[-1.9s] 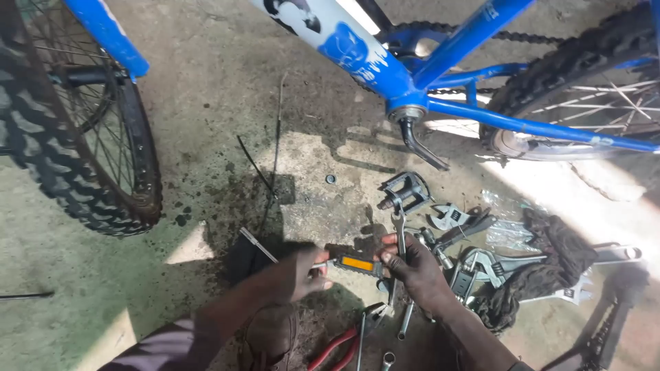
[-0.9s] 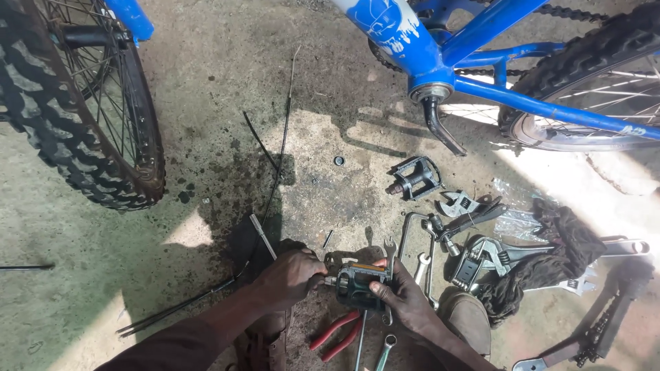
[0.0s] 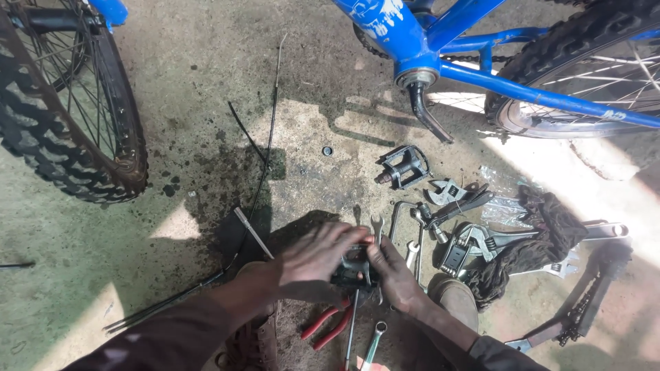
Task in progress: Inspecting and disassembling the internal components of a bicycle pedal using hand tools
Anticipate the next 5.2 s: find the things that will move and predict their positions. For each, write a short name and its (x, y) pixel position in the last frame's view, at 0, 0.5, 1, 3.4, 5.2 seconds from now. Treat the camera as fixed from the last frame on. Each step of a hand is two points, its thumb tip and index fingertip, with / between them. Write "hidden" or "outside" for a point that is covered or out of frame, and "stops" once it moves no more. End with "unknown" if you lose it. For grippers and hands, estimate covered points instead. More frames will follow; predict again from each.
grey pedal with orange reflector: (354, 268) (366, 270) (376, 273) (373, 271) (358, 256)
silver combination wrench: (377, 256) (421, 276) (402, 280) (438, 268) (399, 249)
left hand: (337, 273)/(359, 226) (325, 252)/(353, 241) (364, 256)/(373, 235) (365, 282)/(364, 231) (379, 279)/(366, 214)
right hand: (372, 250)/(363, 237) (418, 265)/(406, 268) (405, 307)/(412, 305) (374, 258)/(378, 259) (409, 218)/(410, 227)

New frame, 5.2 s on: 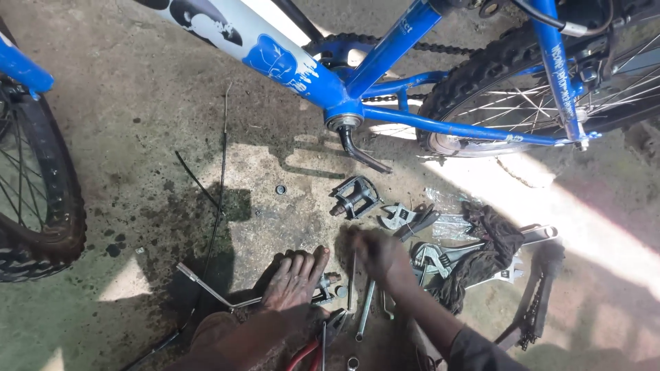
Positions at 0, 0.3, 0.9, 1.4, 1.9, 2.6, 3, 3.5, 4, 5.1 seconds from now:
black pedal: (356, 197) (353, 193) (253, 265) (249, 268) (262, 262) (289, 276) (291, 283) (281, 283) (279, 286) (282, 292)
silver combination wrench: (353, 276) (371, 285) stops
small round pedal dust cap: (280, 190) (280, 190) (280, 190) (288, 211) (316, 229) (342, 257) (354, 248) (342, 261) (329, 264) (329, 264)
small round pedal dust cap: (340, 292) (340, 292) (340, 292) (340, 292) (340, 292) (340, 292) (340, 292) (340, 292) (342, 283) (352, 278)
left hand: (341, 309)/(321, 245) (320, 261)/(300, 230) (225, 221)/(247, 239) (211, 225)/(250, 254) (233, 237)/(252, 245) (270, 240)/(286, 242) (273, 247)/(304, 261) (267, 248)/(291, 263) (266, 253)/(289, 266) (266, 255)/(294, 272)
right hand: (359, 244)/(362, 252) (369, 182)/(365, 189) (267, 230)/(265, 232) (285, 215)/(275, 212) (317, 231)/(314, 222) (346, 269)/(347, 239) (353, 260)/(353, 242) (349, 263)/(348, 254) (347, 291)/(348, 286) (361, 278)/(355, 268)

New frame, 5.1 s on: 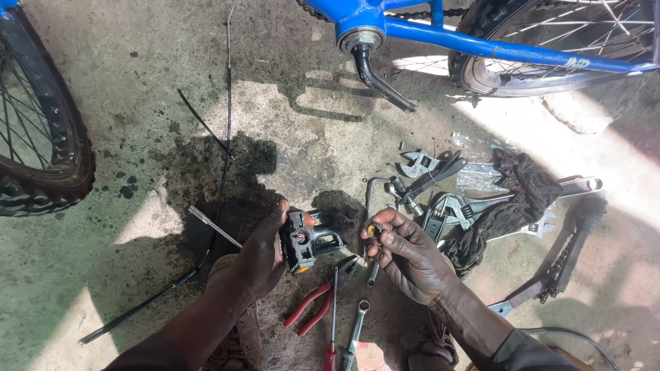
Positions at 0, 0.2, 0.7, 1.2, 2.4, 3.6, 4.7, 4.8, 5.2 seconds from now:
black pedal: (298, 241) (298, 241) (275, 245) (299, 261) (317, 272) (332, 271) (303, 248) (295, 245) (293, 254)
red-handled pliers: (320, 300) (320, 300) (320, 300) (320, 300) (320, 300) (320, 300) (320, 300) (320, 300) (311, 320)
small round pedal dust cap: (374, 231) (372, 233) (373, 233) (337, 259) hidden hidden hidden hidden hidden
left hand: (281, 201)/(311, 221) (282, 206)/(309, 218) (257, 199)/(287, 234) (286, 211)/(308, 248) (309, 242)/(307, 235) (308, 213)/(321, 240) (284, 215)/(297, 238) (271, 205)/(289, 226) (274, 214)/(289, 232)
right hand: (384, 232)/(378, 220) (380, 238)/(376, 226) (380, 231)/(373, 235) (347, 269)/(346, 259) (347, 303)/(322, 285) (335, 281)/(328, 271) (331, 263)/(322, 258) (328, 284)/(319, 278) (325, 314)/(301, 298)

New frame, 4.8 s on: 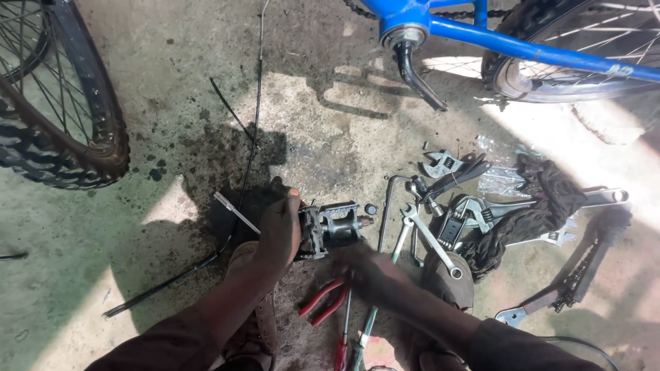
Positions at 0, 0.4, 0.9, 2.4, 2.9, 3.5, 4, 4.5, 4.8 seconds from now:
black pedal: (312, 234) (310, 242) (277, 212) (332, 232) (307, 239) (296, 242) (306, 245) (307, 236) (305, 233)
long silver combination wrench: (367, 330) (367, 330) (367, 330) (367, 330) (367, 330) (378, 347) (377, 260) (417, 266) (443, 272)
red-handled pliers: (329, 297) (324, 309) (357, 212) hidden hidden hidden hidden hidden hidden
left hand: (291, 192)/(307, 215) (293, 202)/(307, 220) (256, 174)/(276, 194) (337, 247)/(335, 212) (296, 229)/(319, 216) (283, 216)/(317, 218) (282, 209)/(325, 229) (282, 204)/(320, 220) (278, 202)/(316, 213)
right hand: (343, 274)/(334, 268) (337, 303)/(315, 286) (363, 210)/(364, 188) (348, 281)/(346, 244) (365, 330)/(359, 322) (372, 358)/(377, 355) (392, 278)/(384, 278) (421, 279)/(399, 264) (432, 292)/(416, 265)

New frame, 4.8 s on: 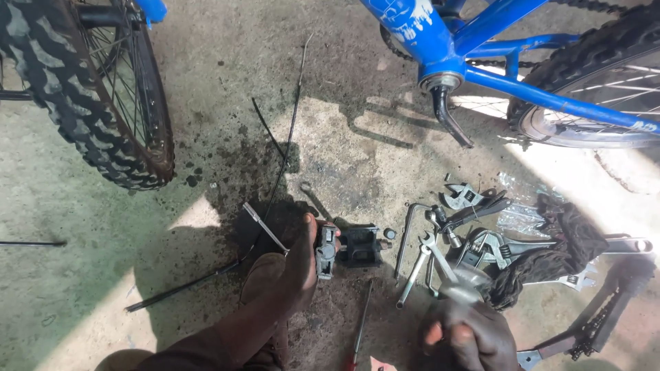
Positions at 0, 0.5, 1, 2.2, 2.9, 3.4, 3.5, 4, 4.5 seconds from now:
black pedal: (326, 251) (333, 257) (329, 252) (336, 263) (341, 257) (399, 285) (403, 280) (411, 282) (403, 279)
long silver combination wrench: (463, 294) (378, 289) (421, 283) (468, 250) (495, 242) (533, 260) stops
small round pedal dust cap: (327, 250) (329, 251) (331, 252) (337, 264) (341, 257) hidden hidden hidden hidden
left hand: (305, 220)/(337, 233) (305, 220)/(339, 232) (307, 220)/(338, 235) (318, 228)/(348, 245) (322, 226)/(350, 240) (380, 265)/(387, 250) (378, 276)/(387, 251) (378, 281)/(370, 279) (369, 280)/(358, 281)
right hand: (446, 319)/(430, 293) (412, 300)/(408, 316) (437, 305)/(431, 310) (488, 283)/(484, 300) (500, 274)/(496, 292) (421, 305)/(406, 262) (417, 286)/(414, 263) (424, 286)/(415, 263) (413, 282)/(405, 262)

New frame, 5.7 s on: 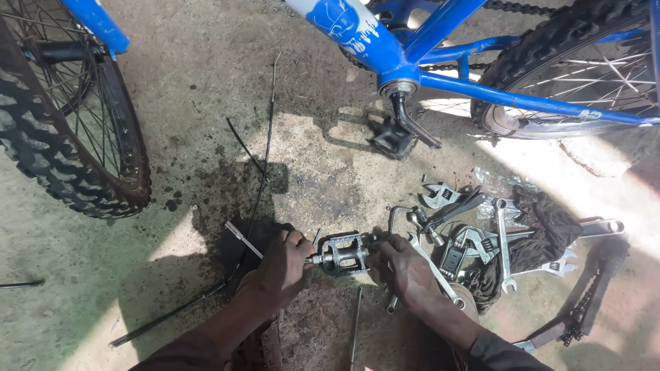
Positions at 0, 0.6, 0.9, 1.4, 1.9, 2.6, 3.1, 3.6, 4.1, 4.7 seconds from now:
grey pedal with orange reflector: (344, 255) (349, 242) (360, 231) (359, 222) (357, 221) (366, 239) (361, 227) (378, 227) (398, 251) (413, 247)
Y-shaped socket wrench: (274, 266) (281, 256) (281, 233) (270, 212) (262, 222) (268, 224) (264, 226) (257, 228) (262, 227) (282, 225)
left hand: (307, 266)/(310, 254) (311, 250)/(316, 247) (324, 236)/(331, 226) (322, 219)/(325, 207) (312, 227)/(319, 214) (316, 237)/(325, 219) (313, 236)/(321, 220) (306, 229)/(309, 215) (311, 233)/(318, 215) (335, 241)/(341, 223)
right hand: (391, 244)/(385, 232) (381, 246)/(374, 234) (404, 219)/(393, 227) (401, 208)/(394, 250) (392, 229)/(386, 221) (395, 223)/(394, 249) (391, 233)/(391, 227) (404, 234)/(409, 229) (414, 245)/(413, 232) (426, 240)/(424, 226)

